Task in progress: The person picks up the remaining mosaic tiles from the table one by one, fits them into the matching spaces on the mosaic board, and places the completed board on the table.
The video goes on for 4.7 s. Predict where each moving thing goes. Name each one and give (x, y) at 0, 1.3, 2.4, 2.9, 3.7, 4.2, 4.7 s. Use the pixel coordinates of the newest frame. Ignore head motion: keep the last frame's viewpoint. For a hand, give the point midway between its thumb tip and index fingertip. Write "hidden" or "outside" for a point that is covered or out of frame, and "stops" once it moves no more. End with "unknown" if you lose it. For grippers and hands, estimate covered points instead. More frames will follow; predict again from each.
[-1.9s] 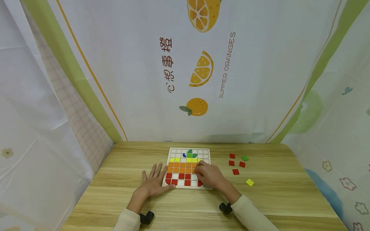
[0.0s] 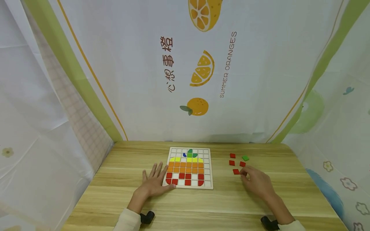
yellow square tile: hidden (249, 181) (244, 181) (232, 176) (216, 170) (208, 168) (201, 165)
right hand: (239, 177) (247, 186) (243, 185) (232, 180) (216, 175) (206, 172) (201, 169)

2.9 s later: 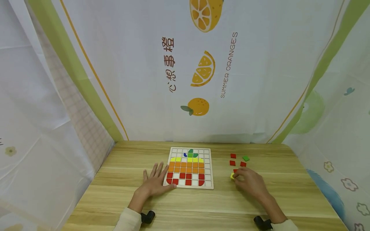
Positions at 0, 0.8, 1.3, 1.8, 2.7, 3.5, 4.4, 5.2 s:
yellow square tile: (233, 176) (217, 170) (209, 168) (202, 164) (193, 162) (186, 158) stops
right hand: (232, 180) (216, 175) (207, 172) (201, 169) (192, 165) (184, 161) (182, 162) (182, 163)

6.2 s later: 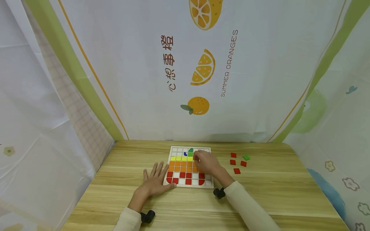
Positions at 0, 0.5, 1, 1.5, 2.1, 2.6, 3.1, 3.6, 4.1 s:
green square tile: (246, 157) (246, 157) (246, 157) (246, 158) (246, 158) (246, 158) (245, 158) (237, 156) (228, 153)
right hand: (192, 162) (203, 161) (219, 159) (237, 157) (243, 159) (243, 159) (243, 159) (235, 158) (224, 156)

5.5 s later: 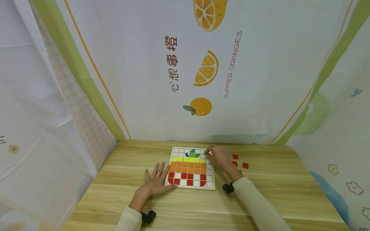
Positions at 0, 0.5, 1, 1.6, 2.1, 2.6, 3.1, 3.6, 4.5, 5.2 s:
green square tile: (206, 153) (201, 151) (198, 151) stops
right hand: (204, 155) (198, 153) (196, 153) (196, 154) (196, 155) (197, 155) (202, 155) (212, 159) (235, 171) (236, 176)

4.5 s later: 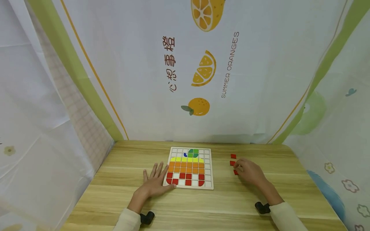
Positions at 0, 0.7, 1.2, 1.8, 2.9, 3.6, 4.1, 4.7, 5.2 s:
red square tile: (236, 172) (236, 173) (235, 172) (231, 172) (212, 171) (197, 172) (189, 173) (179, 175) (176, 175)
right hand: (233, 171) (234, 175) (234, 176) (229, 176) (210, 176) (195, 176) (186, 177) (177, 178) (174, 178)

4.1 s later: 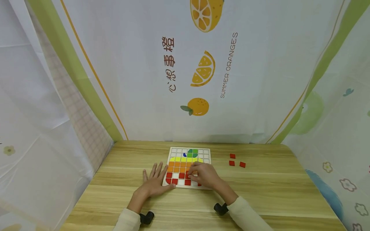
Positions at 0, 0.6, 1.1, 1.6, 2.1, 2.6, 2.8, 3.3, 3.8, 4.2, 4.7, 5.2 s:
red square tile: (188, 173) (179, 174) (175, 175) stops
right hand: (186, 177) (176, 178) (173, 178) (174, 178) (174, 179) (184, 176) (192, 174) (214, 169) (228, 164) (230, 166) stops

